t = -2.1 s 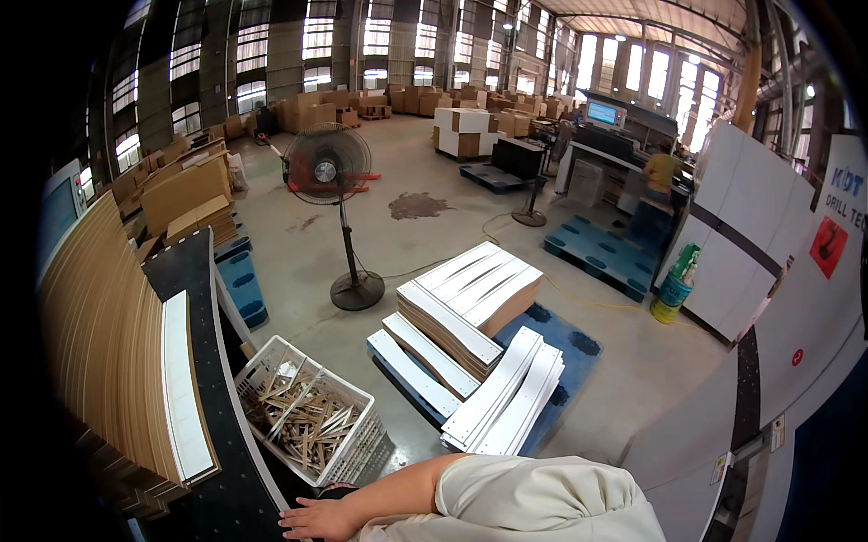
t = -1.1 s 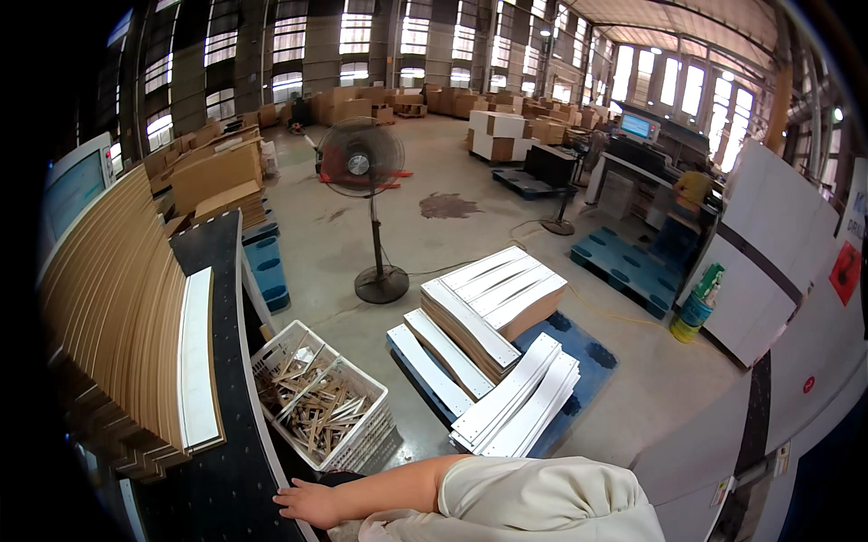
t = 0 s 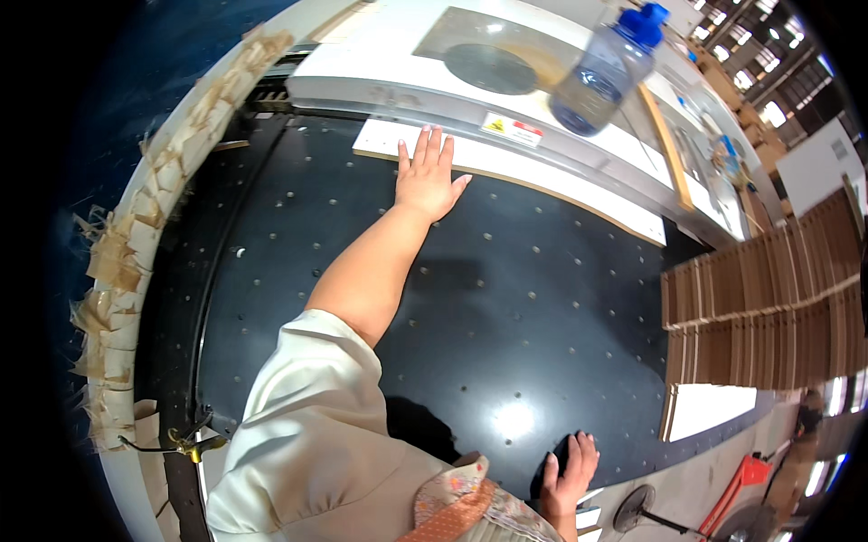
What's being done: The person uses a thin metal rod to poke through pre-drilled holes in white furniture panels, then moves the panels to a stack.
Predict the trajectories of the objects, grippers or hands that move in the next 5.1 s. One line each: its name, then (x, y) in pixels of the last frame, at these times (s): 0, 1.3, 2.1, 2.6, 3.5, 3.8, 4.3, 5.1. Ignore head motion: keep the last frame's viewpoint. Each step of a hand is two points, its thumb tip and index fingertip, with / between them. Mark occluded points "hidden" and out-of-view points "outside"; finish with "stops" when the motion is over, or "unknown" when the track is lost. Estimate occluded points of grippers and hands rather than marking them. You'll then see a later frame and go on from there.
curved white drilled panel: (522, 168) (533, 163) (533, 163) (533, 163) (520, 159) (520, 164) (517, 165) (471, 145)
thin wooden offcut strip: hidden (385, 283) (588, 529) (608, 475) hidden hidden hidden hidden
left hand: (458, 174)/(437, 136) (392, 305)/(412, 278) (498, 482)/(536, 472) (491, 404)/(520, 379) (411, 179)/(399, 148) (421, 163)/(399, 135) (412, 168)/(388, 141) (464, 175)/(432, 153)
right hand: (551, 461)/(572, 441) (558, 450)/(576, 434) (556, 524)/(558, 523) (589, 485)/(589, 490) (558, 466)/(577, 454) (559, 468)/(574, 455) (561, 469)/(574, 456) (556, 459)/(572, 452)

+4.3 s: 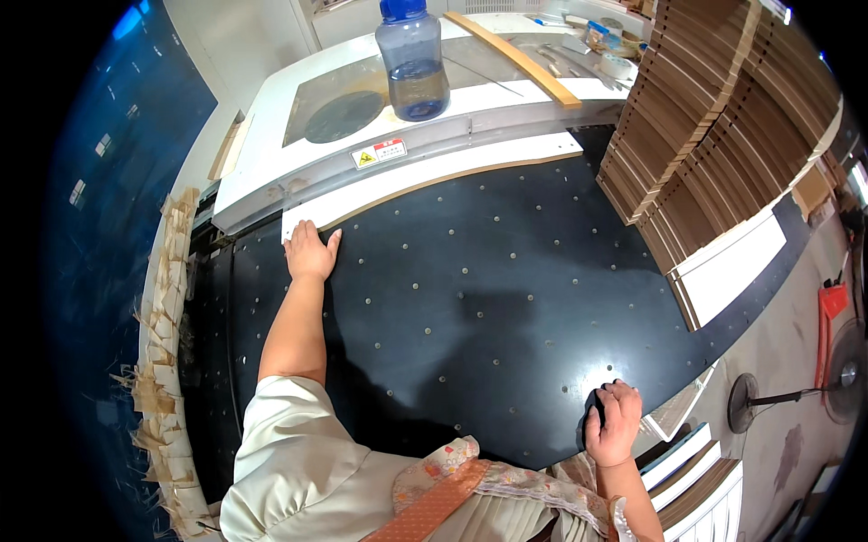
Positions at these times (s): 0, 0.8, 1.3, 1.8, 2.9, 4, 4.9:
curved white drilled panel: (423, 172) (382, 182) (453, 264) hidden (467, 297) (514, 384) (491, 410)
rectangular white undrilled panel: (738, 266) (738, 266) (738, 266) (738, 266) (738, 266) (745, 268) (626, 374)
left hand: (334, 229)/(307, 220) (376, 209)/(346, 208) (395, 336)/(367, 301) unknown
right hand: (596, 412)/(602, 394) (583, 405)/(594, 391) (580, 395)/(587, 384) (581, 392)/(587, 381) (584, 395)/(591, 383) (695, 311)/(713, 310) (616, 402)/(606, 387)

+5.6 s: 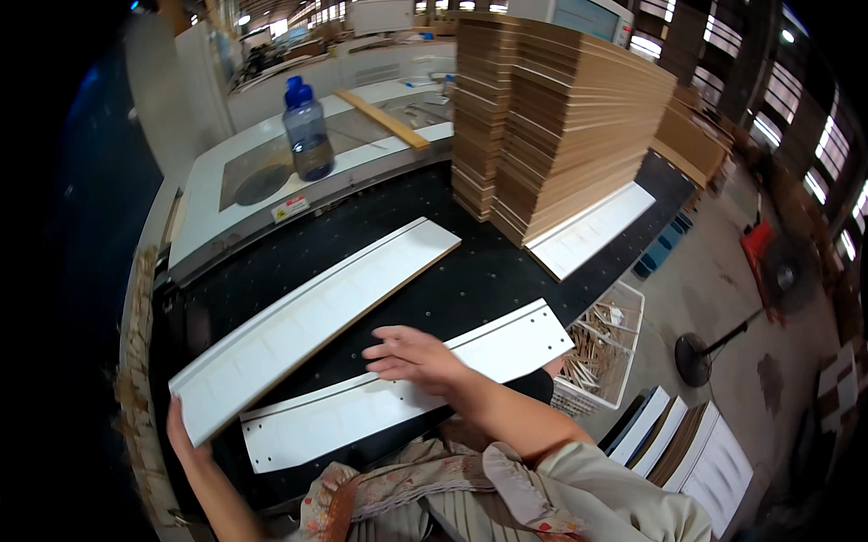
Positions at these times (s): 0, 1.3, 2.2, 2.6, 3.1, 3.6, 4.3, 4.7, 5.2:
curved white drilled panel: (414, 386) (414, 386) (414, 386) (414, 386) (414, 386) (406, 378) (397, 375) (373, 352) (349, 323)
rectangular white undrilled panel: (319, 314) (251, 270) (250, 265) (252, 267) (251, 266) (233, 268) stops
left hand: (176, 397)/(183, 387) (264, 275)/(261, 263) (276, 260)/(254, 272) (275, 262)/(252, 271) (276, 262)/(251, 269) (338, 365)/(329, 325) (368, 434)/(354, 374) (344, 400)/(335, 354) (316, 514)/(310, 510)
right hand: (396, 344)/(382, 337) (451, 401)/(435, 377) (446, 410)/(435, 381) (444, 408)/(433, 381) (439, 408)/(429, 379) (420, 404)/(420, 371) (405, 396)/(395, 346) (378, 349)/(383, 326) (368, 321)/(369, 297)

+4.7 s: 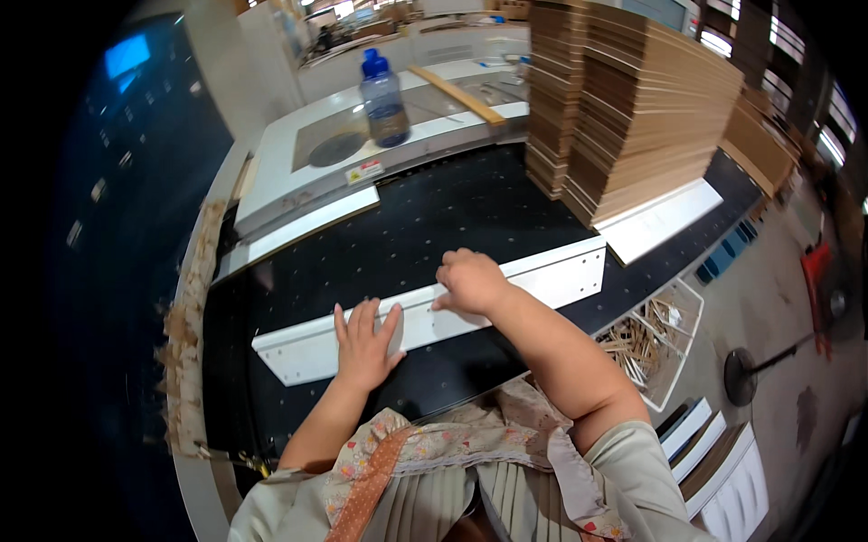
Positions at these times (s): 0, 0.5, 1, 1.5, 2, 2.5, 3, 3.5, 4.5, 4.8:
curved white drilled panel: (434, 314) (411, 286) (415, 276) (414, 277) (420, 273) (418, 271) (419, 268) (422, 269) stops
yellow air gun with thin metal rod nozzle: (252, 463) (252, 463) (264, 441) (301, 394) (287, 385) (269, 384) (290, 401) (279, 402) (363, 353) (378, 357)
left hand: (399, 356)/(398, 309) (347, 466)/(341, 461) (289, 448)/(264, 440) (315, 410)/(306, 414) (301, 399)/(291, 403) (283, 401)/(272, 403) (306, 418)/(296, 422) (294, 422)/(285, 425) (377, 379)/(363, 379) (388, 384)/(375, 383)
right hand: (440, 310)/(448, 288) (434, 282)/(437, 259) (447, 277)/(444, 245) (443, 279)/(440, 245) (443, 276)/(442, 244) (449, 277)/(445, 240) (453, 274)/(446, 236) unknown

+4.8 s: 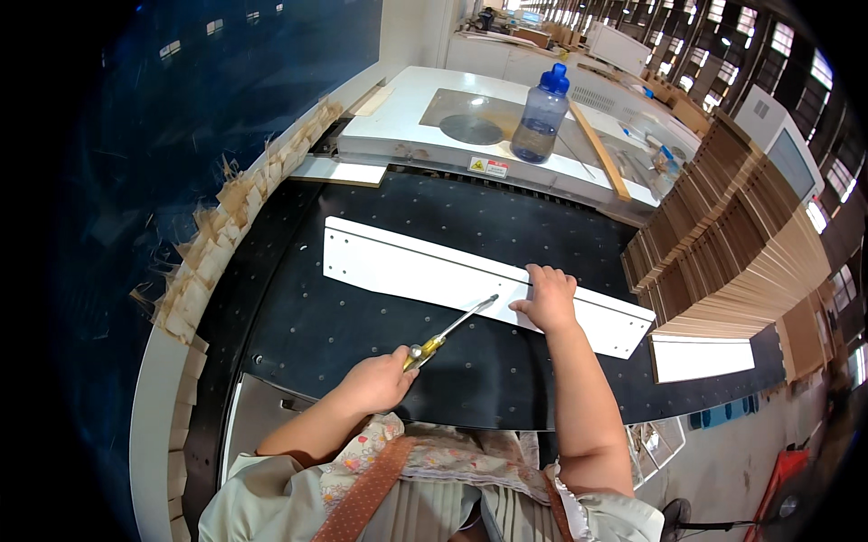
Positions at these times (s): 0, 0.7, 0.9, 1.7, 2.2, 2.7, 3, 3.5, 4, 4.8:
curved white drilled panel: (498, 290) (484, 283) (521, 214) (583, 330) (581, 333) stops
yellow air gun with thin metal rod nozzle: (427, 350) (414, 370) (425, 362) (407, 361) (385, 344) (377, 336) (377, 341) (381, 331) (398, 313) (386, 310)
left hand: (413, 374)/(400, 366) (402, 394)/(390, 378) (412, 389)/(401, 370) (393, 382)/(381, 374) (377, 365)/(364, 358) (368, 359)/(357, 352) (368, 365)/(356, 356) (371, 355)/(359, 346) (389, 337)/(376, 326) (377, 333)/(367, 323)
right hand: (516, 305)/(530, 269) (498, 294)/(509, 279) (539, 249)/(559, 233) (589, 339)/(587, 327) (588, 344)/(585, 331) stops

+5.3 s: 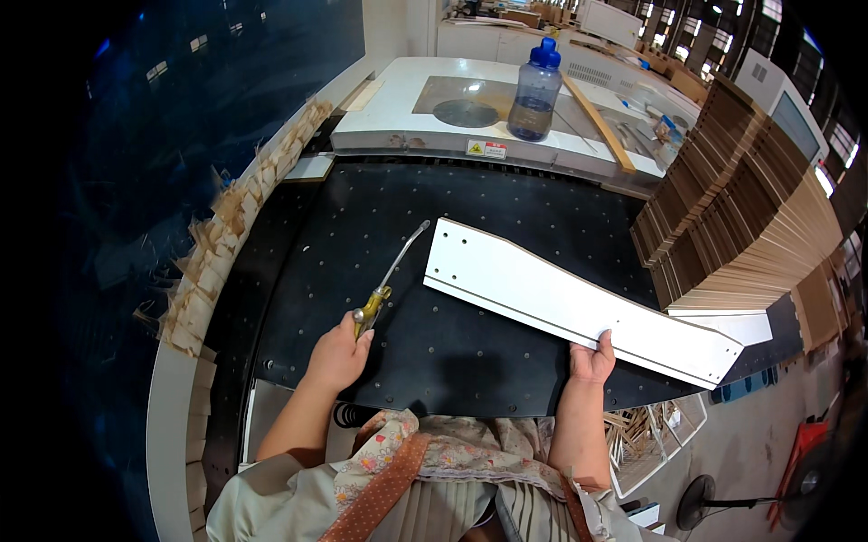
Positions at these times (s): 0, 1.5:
curved white drilled panel: (598, 316) (698, 280)
yellow air gun with thin metal rod nozzle: (372, 306) (247, 368)
left hand: (369, 335)/(357, 323) (305, 414)/(303, 412)
right hand: (607, 329)/(604, 316) (709, 299)/(711, 280)

